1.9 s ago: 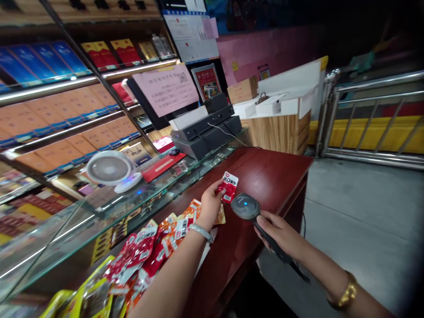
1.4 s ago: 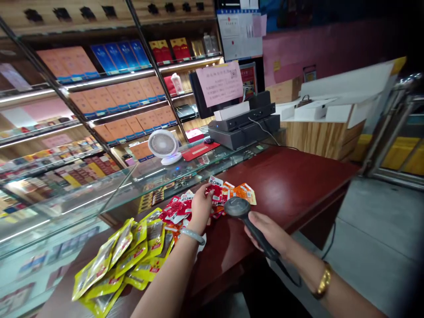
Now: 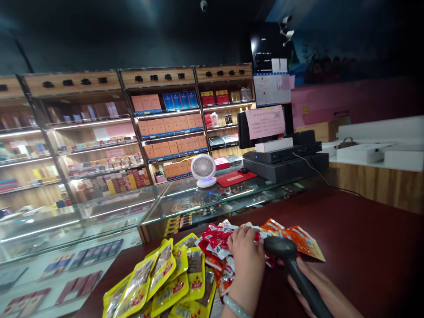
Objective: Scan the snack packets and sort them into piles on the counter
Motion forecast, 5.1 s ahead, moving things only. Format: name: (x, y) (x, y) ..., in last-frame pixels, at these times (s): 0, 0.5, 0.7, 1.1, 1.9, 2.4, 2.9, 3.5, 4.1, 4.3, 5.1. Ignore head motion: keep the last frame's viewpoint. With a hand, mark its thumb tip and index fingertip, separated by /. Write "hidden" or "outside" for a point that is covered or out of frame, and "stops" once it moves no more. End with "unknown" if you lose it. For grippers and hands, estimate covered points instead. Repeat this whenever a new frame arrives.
black barcode scanner: (293, 268) (296, 267) (306, 271) (307, 267) (333, 268) (379, 273) (382, 273) (385, 272) (388, 274) (390, 274) (387, 278)
red and white snack packet: (257, 235) (263, 236) (267, 237) (270, 238) (284, 240) hidden hidden hidden hidden hidden (313, 244)
orange snack packet: (306, 243) (306, 243) (306, 243) (306, 243) (306, 243) (306, 243) (317, 237) (320, 230) (328, 231) (328, 231) (358, 230)
left hand: (260, 241)/(261, 232) (257, 239)/(257, 231) (255, 236)/(256, 229) (256, 237)/(256, 231) (266, 241)/(263, 235) (302, 239)/(290, 223) (302, 237)/(297, 228) (302, 233)/(298, 226) (306, 234)/(302, 227) (308, 237)/(304, 228) (293, 230)/(286, 225)
right hand: (293, 257)/(292, 274) (296, 257)/(291, 270) (307, 259)/(297, 266) (309, 260)/(297, 267) (337, 257)/(316, 253) (376, 260)/(371, 277) (376, 259)/(377, 281) (380, 259)/(378, 277) (385, 265)/(385, 285) (387, 264)/(390, 286) (382, 265)/(387, 288)

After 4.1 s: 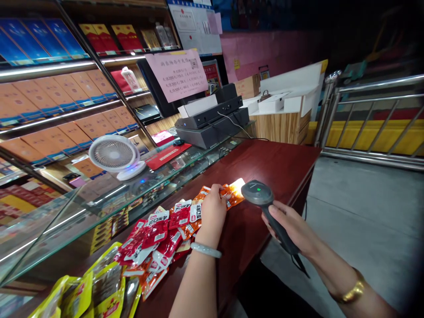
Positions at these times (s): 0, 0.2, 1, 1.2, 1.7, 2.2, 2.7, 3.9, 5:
black barcode scanner: (268, 210) (269, 210) (268, 214) (266, 216) (258, 225) (260, 221) (259, 225) (260, 221) (257, 226)
red and white snack packet: hidden hidden (218, 215) (218, 215) (218, 215) (218, 215) (215, 219) (230, 189) (235, 191)
orange snack packet: (233, 193) (233, 192) (249, 188) stops
orange snack packet: hidden hidden (224, 194) (224, 192) (224, 191) (224, 184) stops
orange snack packet: hidden hidden hidden hidden hidden (204, 196) (204, 196) (204, 196) (214, 199)
left hand: (226, 196)/(223, 191) (228, 196)/(225, 190) (217, 196)/(212, 193) (212, 191)/(213, 192) (215, 190)/(215, 192) (208, 194)/(206, 188) (213, 214)/(206, 201) (225, 197)/(223, 182) (213, 200)/(208, 199)
right hand: (266, 206)/(267, 218) (267, 204)/(270, 218) (265, 207)/(268, 220) (264, 210)/(266, 223) (256, 220)/(259, 232) (258, 216)/(261, 228) (258, 220)/(259, 231) (258, 217)/(261, 229) (255, 220)/(256, 230)

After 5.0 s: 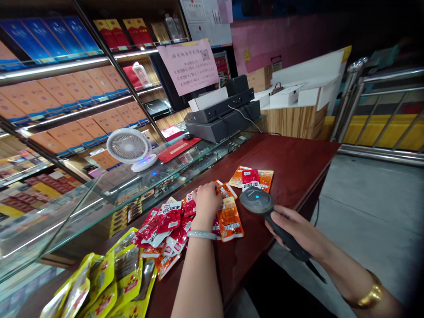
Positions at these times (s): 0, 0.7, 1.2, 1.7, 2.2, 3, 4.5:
black barcode scanner: (270, 218) (266, 222) (268, 218) (270, 218) (269, 218) (268, 221) (277, 214)
orange snack packet: (225, 191) (227, 184) (236, 183) (246, 172) stops
orange snack packet: hidden hidden (213, 190) (213, 190) (222, 190) (236, 180) (246, 178)
left hand: (223, 192)/(218, 192) (219, 177)/(217, 180) (230, 180)/(225, 171) (217, 191)/(209, 184) (225, 196)/(213, 193) (228, 178)/(227, 178) (230, 178)/(225, 171)
right hand: (268, 213)/(269, 222) (264, 218)/(264, 228) (267, 214)/(268, 224) (269, 213)/(269, 224) (268, 214)/(268, 224) (266, 217)/(265, 225) (279, 206)/(267, 215)

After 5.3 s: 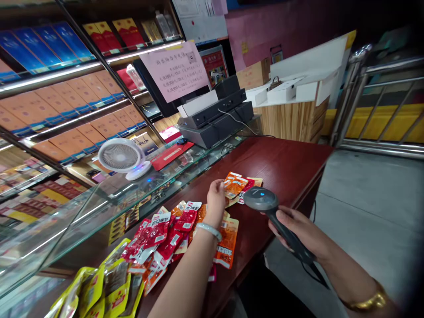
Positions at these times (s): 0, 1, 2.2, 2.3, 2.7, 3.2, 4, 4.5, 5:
black barcode scanner: (273, 216) (264, 232) (267, 232) (269, 229) (267, 235) (258, 234) (266, 228) (263, 228) (262, 214)
orange snack packet: (227, 242) (226, 243) (232, 202) (238, 194) (260, 191) stops
orange snack packet: hidden (206, 217) (206, 217) (206, 217) (217, 219) (219, 213) (230, 191) stops
orange snack packet: hidden hidden hidden hidden hidden hidden (209, 211) (219, 200) (232, 191)
right hand: (273, 211)/(270, 221) (260, 227)/(265, 238) (265, 229)/(267, 240) (267, 227)/(269, 237) (265, 232)/(271, 246) (254, 230)/(259, 242) (263, 224)/(269, 237) (260, 223)/(262, 232) (260, 207)/(262, 217)

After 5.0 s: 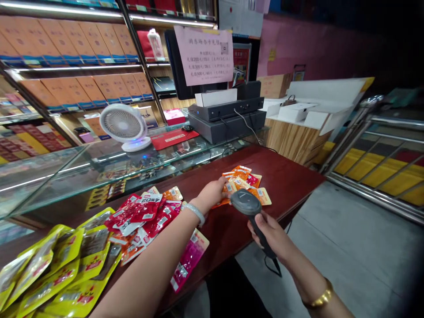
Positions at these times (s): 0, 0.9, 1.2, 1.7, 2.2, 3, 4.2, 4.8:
black barcode scanner: (253, 219) (249, 248) (241, 259) (238, 243) (259, 216) (233, 235) (246, 224) (228, 233)
orange snack packet: (227, 191) (237, 185) (237, 185) (237, 185) (237, 185) (237, 185) hidden hidden
magenta snack packet: (189, 261) (189, 261) (195, 247) (203, 225) (241, 177) (239, 187) hidden hidden
red and white snack packet: hidden (188, 219) (188, 219) (188, 219) (188, 219) (191, 224) (239, 181) (240, 182)
left hand: (228, 193)/(227, 183) (197, 233)/(184, 230) (195, 253)/(181, 246) (202, 230)/(196, 222) (239, 179)/(233, 175) (197, 221)/(185, 217) (236, 176)/(231, 172) (165, 202)/(154, 200)
right hand: (254, 213)/(251, 221) (248, 243)/(249, 256) (240, 257)/(238, 265) (237, 241)/(236, 251) (260, 208)/(257, 220) (232, 231)/(233, 244) (246, 217)/(243, 227) (224, 228)/(227, 239)

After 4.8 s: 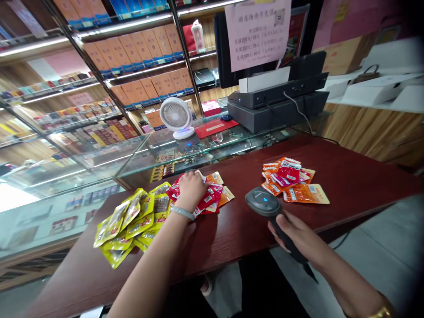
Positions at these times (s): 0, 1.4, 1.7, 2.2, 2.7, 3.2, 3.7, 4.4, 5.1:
black barcode scanner: (275, 219) (269, 206) (276, 203) (261, 209) (260, 198) (272, 192) (276, 198) (258, 218) (258, 221)
red and white snack packet: (199, 179) (249, 167) (263, 167) (263, 167) (263, 167) (263, 167) hidden hidden hidden
orange snack packet: (214, 179) (214, 179) (214, 179) (216, 179) (232, 170) (244, 173) (259, 171) stops
magenta snack packet: hidden hidden hidden hidden hidden hidden hidden (220, 194) (224, 180)
left hand: (210, 182)/(200, 179) (248, 166)/(247, 163) (259, 171)/(258, 165) (213, 179)/(209, 177) (226, 164)/(227, 166) (240, 166)/(242, 169) (245, 169)/(249, 163) (221, 203)/(212, 190) (219, 172)/(216, 176)
right hand: (273, 213)/(272, 225) (269, 197)/(266, 209) (277, 194)/(270, 205) (262, 200)/(260, 213) (262, 190)/(259, 201) (274, 183)/(268, 194) (278, 187)/(271, 198) (259, 210)/(259, 224) (259, 212)/(259, 225)

